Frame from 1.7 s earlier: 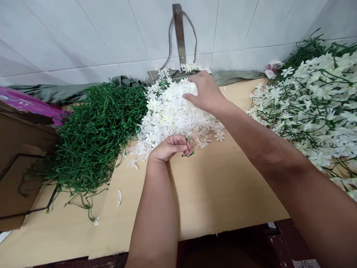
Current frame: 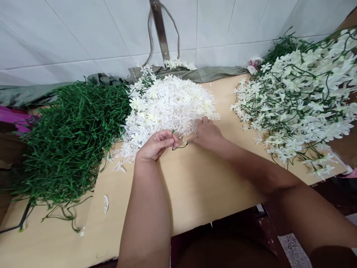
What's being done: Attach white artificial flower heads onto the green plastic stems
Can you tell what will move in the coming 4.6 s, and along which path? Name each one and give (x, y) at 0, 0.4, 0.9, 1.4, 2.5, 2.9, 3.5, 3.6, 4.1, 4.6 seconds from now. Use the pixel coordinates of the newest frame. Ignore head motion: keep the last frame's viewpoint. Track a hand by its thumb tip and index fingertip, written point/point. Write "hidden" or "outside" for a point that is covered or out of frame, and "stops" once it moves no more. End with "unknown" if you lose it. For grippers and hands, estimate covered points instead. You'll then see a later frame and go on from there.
green branched plastic stem: (175, 142) (174, 144) (162, 138) (155, 137) (146, 135) (152, 136) (158, 139) (158, 138) (162, 140) (158, 139)
left hand: (176, 141)/(174, 142) (175, 141)/(174, 142) (159, 139)/(159, 140) (153, 139)/(150, 138) (147, 130)/(147, 136) (153, 127)/(149, 136) (157, 138)/(154, 139) (158, 133)/(154, 138) (160, 135)/(157, 139) (157, 140)/(155, 141)
right hand: (188, 140)/(198, 124) (186, 130)/(182, 127) (178, 91)/(182, 79) (172, 138)/(174, 131) (180, 137)/(175, 137) (179, 132)/(176, 133) (177, 145)/(174, 142) (180, 143)/(175, 145) (174, 130)/(178, 119) (171, 110)/(168, 112)

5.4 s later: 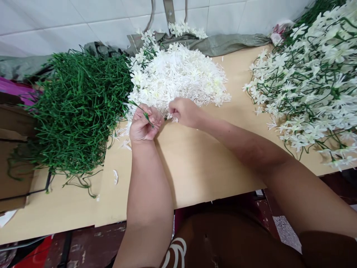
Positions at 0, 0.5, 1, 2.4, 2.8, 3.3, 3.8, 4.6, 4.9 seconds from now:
green branched plastic stem: (146, 116) (146, 116) (146, 116) (179, 133) (182, 134) (186, 140) (184, 138) stops
white artificial flower head: (201, 124) (201, 124) (201, 124) (201, 124) (201, 124) (201, 124) (198, 112) stops
left hand: (146, 98)/(148, 116) (146, 109)/(148, 118) (148, 101)/(149, 116) (181, 127)/(179, 127) (183, 130)/(180, 129) (199, 124)/(198, 121) (193, 117)/(189, 115) (197, 116)/(192, 115) (197, 116)/(191, 115)
right hand: (176, 114)/(172, 117) (165, 91)/(159, 87) (170, 113)/(167, 116) (183, 107)/(180, 107) (183, 70)/(183, 67) (204, 110)/(207, 108) (204, 107)/(202, 108) (200, 111)/(196, 112) (199, 113)/(198, 108)

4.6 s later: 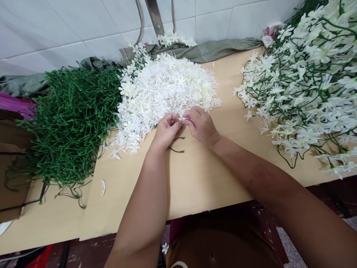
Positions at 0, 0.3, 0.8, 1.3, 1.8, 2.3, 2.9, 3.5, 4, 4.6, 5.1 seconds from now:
green branched plastic stem: (173, 146) (172, 145) (173, 145) (172, 145) (171, 145) (172, 144) (173, 145) (178, 149) (177, 131) (179, 131) (180, 131)
left hand: (184, 124)/(179, 123) (184, 123)/(179, 122) (184, 124)/(179, 122) (184, 124)/(179, 123) (189, 120)/(182, 117) (189, 118)/(182, 120) (186, 116)/(179, 122) (185, 145)/(184, 143) (184, 126)/(179, 124) (186, 124)/(180, 125) (187, 124)/(180, 125)
right hand: (187, 119)/(183, 120) (187, 120)/(185, 115) (187, 118)/(186, 120) (187, 120)/(185, 122) (186, 119)/(188, 118) (183, 122)/(185, 114) (176, 122)/(186, 120) (179, 121)/(188, 119) (182, 121)/(188, 120) (178, 122)/(189, 121) (178, 123)/(189, 122)

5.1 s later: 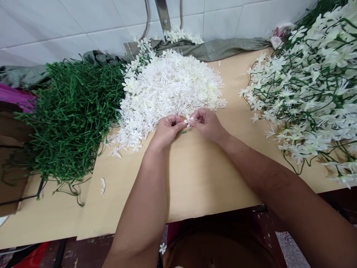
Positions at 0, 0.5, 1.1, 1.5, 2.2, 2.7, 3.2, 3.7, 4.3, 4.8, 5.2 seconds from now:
left hand: (191, 124)/(183, 125) (191, 125)/(184, 125) (192, 118)/(184, 125) (192, 116)/(182, 126) (191, 117)/(183, 126) (190, 120)/(185, 129) (193, 121)/(186, 129) (194, 119)/(185, 128) (188, 119)/(187, 126) (195, 113)/(187, 127) (196, 116)/(187, 128)
right hand: (183, 122)/(193, 122) (186, 125)/(193, 124) (184, 122)/(192, 119) (187, 120)/(192, 119) (183, 127)/(192, 122) (184, 131)/(191, 125) (185, 132)/(192, 127) (185, 130)/(191, 123) (183, 126)/(193, 121) (187, 123)/(194, 118) (190, 126)/(194, 119)

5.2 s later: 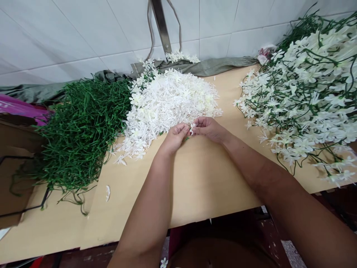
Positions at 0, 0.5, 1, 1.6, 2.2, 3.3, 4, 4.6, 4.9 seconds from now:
green branched plastic stem: (188, 136) (189, 138) (190, 132) (197, 141) (194, 139) (192, 142) stops
white artificial flower head: (192, 129) (192, 131) (193, 122) (209, 137) (206, 140) stops
white artificial flower head: hidden hidden hidden hidden hidden (216, 107) (185, 123) stops
left hand: (195, 125)/(188, 135) (199, 127)/(189, 137) (191, 120)/(190, 130) (195, 128)/(196, 137) (194, 129)/(197, 135) (194, 126)/(195, 125) (185, 118)/(179, 125) (188, 121)/(187, 122) (186, 124)/(187, 127)
right hand: (190, 134)/(193, 127) (189, 138)/(195, 131) (194, 124)/(197, 123) (203, 109)/(209, 116) (196, 106)/(195, 107) (209, 108)/(213, 109) (183, 125)/(189, 129) (189, 125)/(192, 130) (188, 125)/(193, 130)

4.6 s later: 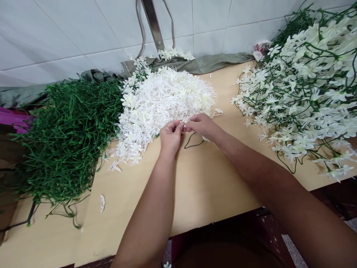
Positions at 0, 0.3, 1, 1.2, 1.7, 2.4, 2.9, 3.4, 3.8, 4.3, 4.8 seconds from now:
green branched plastic stem: (189, 144) (189, 144) (189, 144) (189, 144) (189, 144) (189, 144) (189, 144) (189, 144) (189, 144) (189, 144) (177, 152)
white artificial flower head: (206, 139) (206, 139) (206, 139) (206, 139) (206, 139) (206, 139) (206, 139) (206, 139) (206, 139) (206, 139) (193, 148)
left hand: (186, 121)/(185, 123) (184, 124)/(185, 127) (180, 125)/(183, 123) (181, 122)/(181, 119) (182, 120)/(179, 123) (185, 120)/(178, 126) (185, 120)/(180, 127) (183, 118)/(177, 125) (182, 119)/(176, 124) (183, 119)/(178, 125) (190, 135)/(182, 135)
right hand: (187, 126)/(191, 131) (186, 126)/(192, 131) (185, 124)/(190, 129) (185, 126)/(191, 131) (176, 124)/(183, 125) (179, 126)/(186, 127) (178, 124)/(186, 123) (175, 130)/(182, 128) (177, 126)/(184, 132) (175, 126)/(183, 123) (181, 120)/(188, 120)

